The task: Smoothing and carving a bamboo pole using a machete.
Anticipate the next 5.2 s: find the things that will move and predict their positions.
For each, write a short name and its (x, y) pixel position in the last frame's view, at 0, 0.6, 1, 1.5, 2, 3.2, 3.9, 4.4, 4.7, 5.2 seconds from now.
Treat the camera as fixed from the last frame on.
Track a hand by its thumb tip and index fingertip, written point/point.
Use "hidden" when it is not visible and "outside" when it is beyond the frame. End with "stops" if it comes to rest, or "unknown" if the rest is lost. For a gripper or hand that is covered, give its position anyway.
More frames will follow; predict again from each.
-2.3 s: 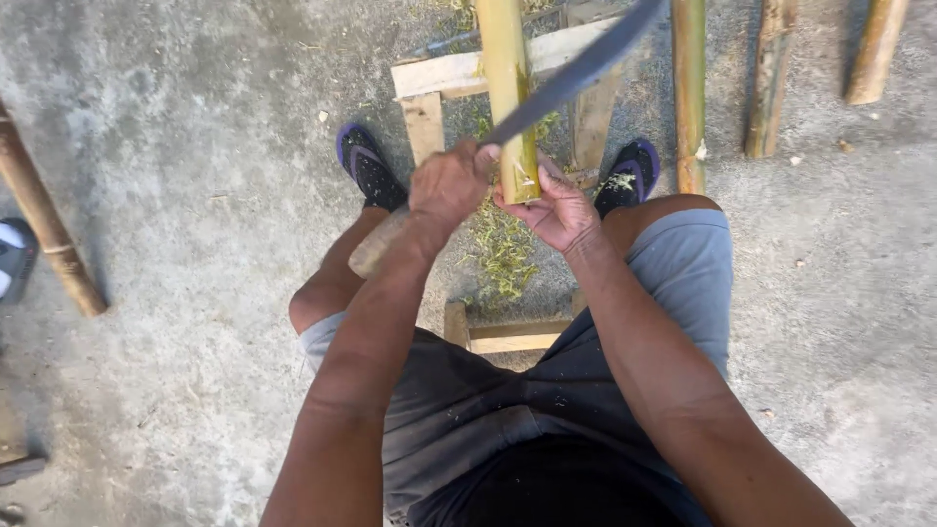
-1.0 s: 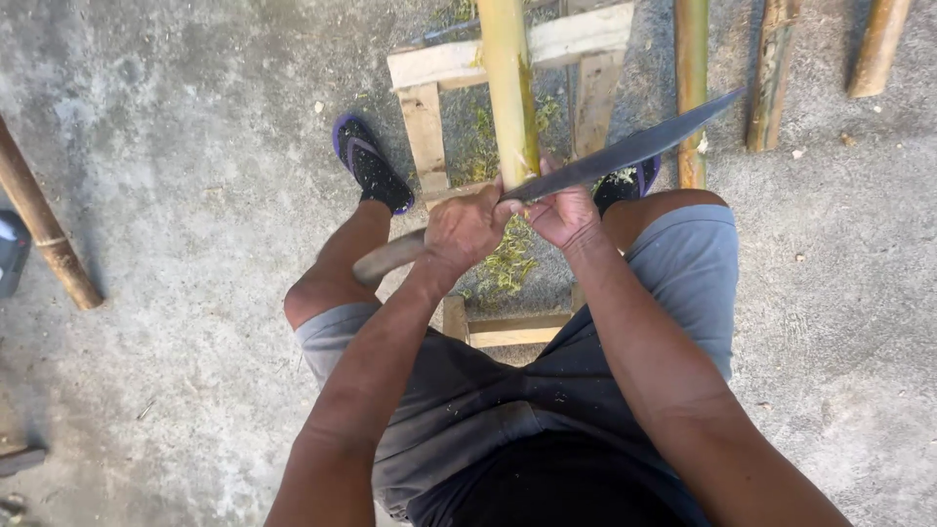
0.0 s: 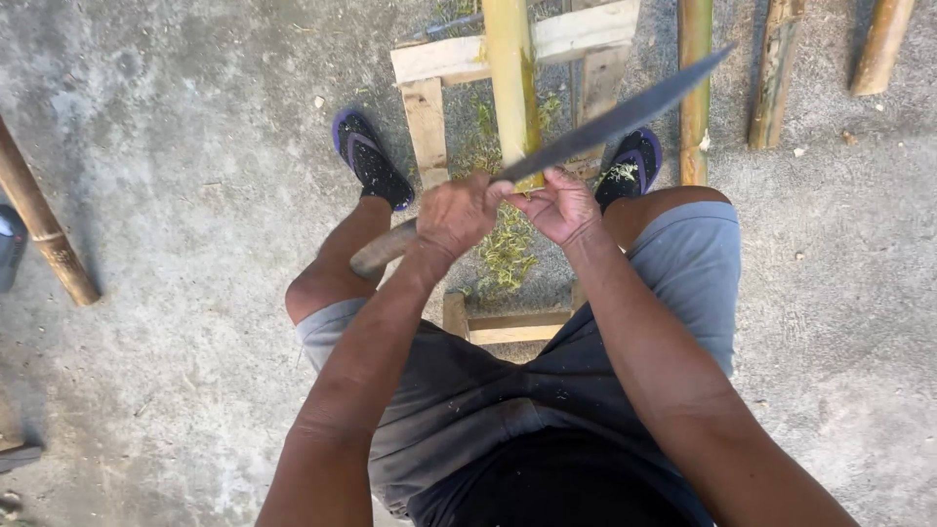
machete with wooden handle: (542, 160) (527, 154) (542, 164) (538, 145) (526, 141) (564, 177) (538, 151) (540, 155) (542, 135) (538, 129)
left hand: (509, 186)/(484, 194) (501, 183)/(478, 193) (510, 193)/(486, 197) (505, 178)/(483, 192) (496, 175)/(477, 186) (519, 206)/(497, 215) (502, 189)/(491, 196) (507, 190)/(490, 207) (505, 172)/(488, 190) (501, 163)/(478, 175)

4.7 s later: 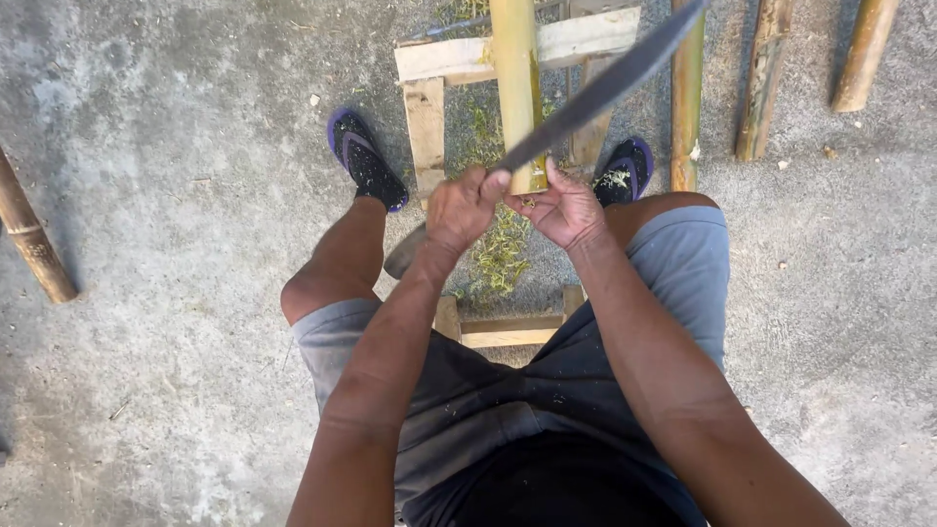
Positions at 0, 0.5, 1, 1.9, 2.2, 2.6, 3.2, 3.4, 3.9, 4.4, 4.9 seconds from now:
machete with wooden handle: (542, 139) (539, 133) (552, 163) (551, 144) (562, 168) (556, 145) (494, 104) (523, 121) (545, 160) (375, 190) (378, 206)
pale shaved bamboo pole: (520, 88) (518, 86) (518, 77) (518, 68) (519, 87) (517, 80) (527, 84) (526, 86) (523, 77) (501, 65) (503, 64)
left hand: (505, 174)/(486, 191) (502, 164)/(477, 176) (521, 188)/(497, 191) (505, 186)/(492, 200) (523, 202)/(507, 198) (508, 184)/(495, 197) (480, 126)/(468, 150) (504, 146)/(484, 164) (513, 194)/(487, 204) (394, 212)/(412, 229) (396, 215)/(402, 232)
right hand: (552, 159)/(531, 155) (555, 161)/(531, 159) (548, 160)/(536, 158) (554, 154)/(535, 145) (550, 162)/(533, 159) (553, 153)/(534, 148) (562, 144)/(530, 142) (565, 147)/(531, 146) (559, 152)/(541, 144) (509, 169)/(534, 114) (529, 140)/(556, 115)

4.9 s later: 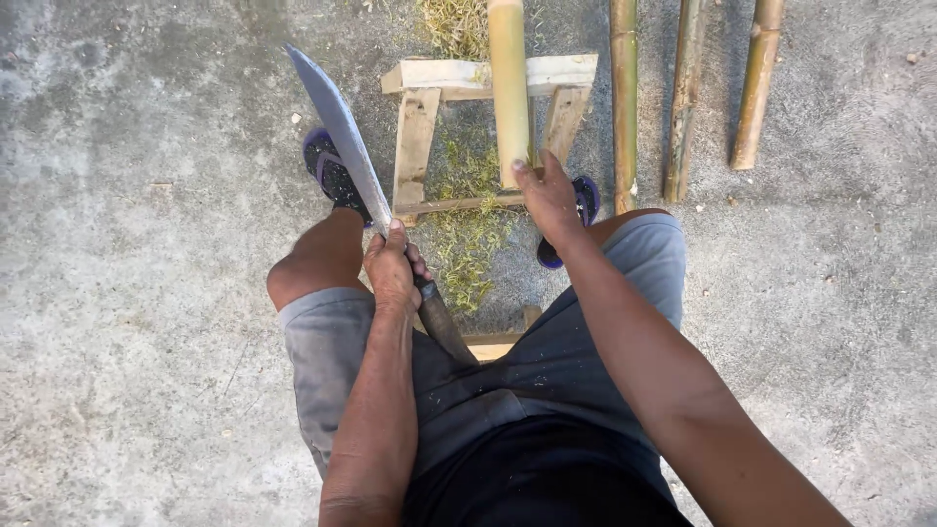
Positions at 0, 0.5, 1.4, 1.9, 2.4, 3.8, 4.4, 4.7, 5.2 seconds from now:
machete with wooden handle: (379, 211) (377, 221) (388, 223) (406, 212) (439, 207) (531, 158) (564, 187) (554, 159) (525, 139)
pale shaved bamboo pole: (509, 91) (507, 91) (507, 91) (510, 101) (516, 115) (564, 108) (539, 107) (532, 92) (525, 97)
left hand: (396, 220)/(399, 237) (396, 226)/(399, 240) (408, 231)/(410, 242) (405, 230)/(420, 252) (433, 238)/(443, 262) (505, 200)/(484, 218) (505, 215)/(486, 230) (506, 199)/(482, 221) (497, 183)/(469, 205)
right hand: (515, 169)/(537, 151) (510, 251)/(524, 196) (509, 252)/(509, 232) (510, 207)/(517, 177) (536, 180)/(506, 194) (569, 157)/(524, 171) (559, 155)/(514, 163) (556, 156)/(507, 171) (550, 151)/(505, 174)

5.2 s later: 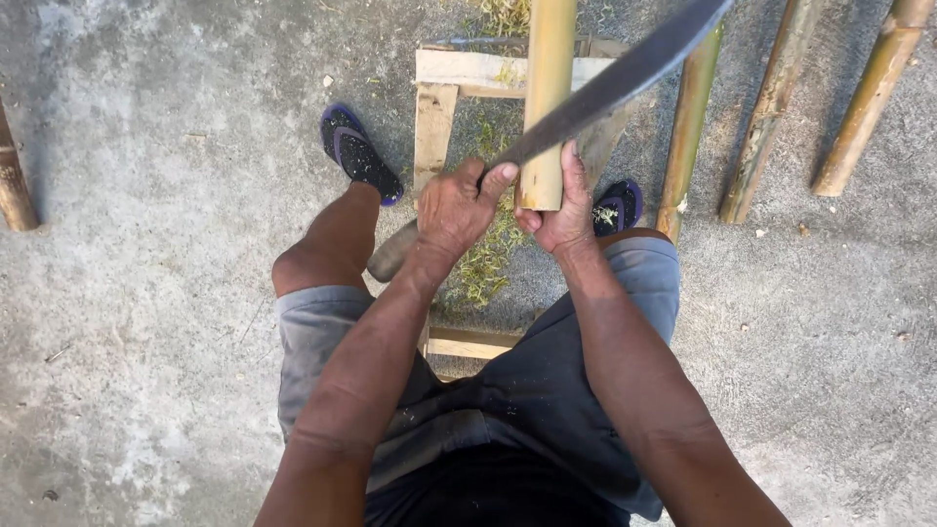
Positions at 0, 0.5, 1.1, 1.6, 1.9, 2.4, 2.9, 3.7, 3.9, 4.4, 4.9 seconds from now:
machete with wooden handle: (553, 130) (570, 151) (560, 140) (553, 153) (559, 157) (557, 138) (562, 158) (581, 190) (581, 162) (574, 149) (561, 135)
pale shaved bamboo pole: (548, 94) (546, 95) (546, 76) (556, 40) (554, 51) (553, 65) (547, 70) (556, 85) (556, 88) (549, 99) (554, 98)
left hand: (513, 180)/(482, 195) (519, 198)/(489, 206) (519, 175)/(489, 189) (522, 174)/(489, 194) (513, 182)/(487, 197) (518, 188)/(492, 201) (521, 201)/(495, 220) (533, 215)/(506, 225) (524, 194)/(498, 213) (523, 192)/(494, 209) (521, 164)/(493, 185)
right hand: (582, 146)/(528, 164) (580, 150)/(531, 165) (574, 150)/(528, 156) (579, 160)/(530, 177) (579, 159)/(527, 179) (583, 156)/(531, 179) (568, 163)/(529, 180) (585, 157)/(529, 179) (583, 160)/(533, 181) (578, 165)/(531, 182) (573, 166)/(538, 169)

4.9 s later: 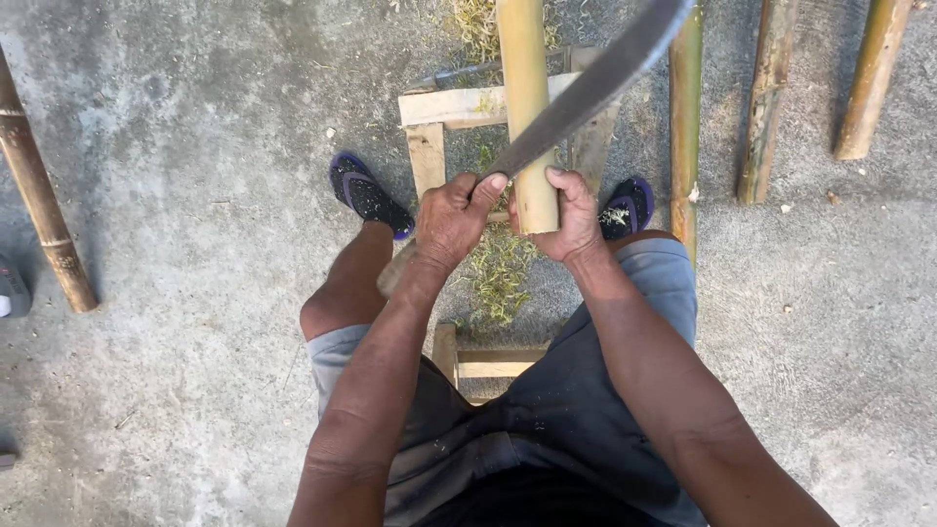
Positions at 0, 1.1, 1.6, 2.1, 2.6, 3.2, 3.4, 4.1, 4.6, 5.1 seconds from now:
machete with wooden handle: (536, 139) (571, 183) (586, 181) (558, 175) (559, 166) (574, 165) (539, 144) (586, 210) (581, 201) (563, 210)
pale shaved bamboo pole: (527, 102) (535, 116) (539, 114) (532, 118) (533, 118) (532, 116) (537, 113) (536, 119) (537, 119) (532, 129)
left hand: (499, 174)/(480, 198) (524, 213)/(497, 223) (525, 209)/(509, 204) (521, 209)/(496, 219) (518, 214)/(496, 219) (528, 199)/(499, 212) (506, 181)/(483, 200) (532, 229)/(505, 235) (525, 229)/(500, 232) (522, 224)/(499, 228)
right hand: (556, 166)/(523, 174) (572, 151)/(514, 169) (577, 149)/(514, 164) (562, 158)/(511, 175) (568, 169)/(514, 175) (565, 171)/(526, 176) (573, 158)/(514, 163) (573, 161)/(516, 176) (573, 165)/(516, 178) (559, 172)/(513, 181)

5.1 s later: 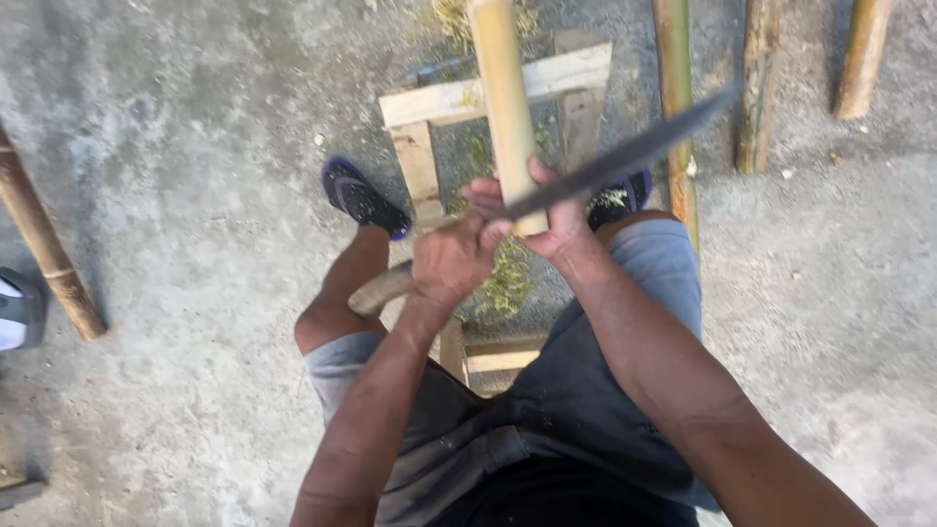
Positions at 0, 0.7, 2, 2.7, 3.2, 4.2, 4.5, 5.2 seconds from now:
machete with wooden handle: (545, 198) (482, 158) (574, 190) (485, 168) (319, 255) (353, 208) (369, 197) (401, 244)
pale shaved bamboo pole: (509, 114) (522, 138) (523, 110) (525, 115) (517, 48) (528, 22) (534, 16) outside
left hand: (503, 216)/(482, 221) (481, 210)/(478, 232) (515, 223)/(494, 230) (480, 229)/(482, 256) (336, 265)/(365, 280) (372, 214)/(383, 226) (393, 213)/(401, 225) (407, 230)/(413, 241)
right hand: (539, 159)/(492, 171) (547, 148)/(496, 162) (556, 148)/(503, 169) (537, 151)/(515, 164) (531, 232)/(542, 216) outside outside (508, 160)/(548, 106)

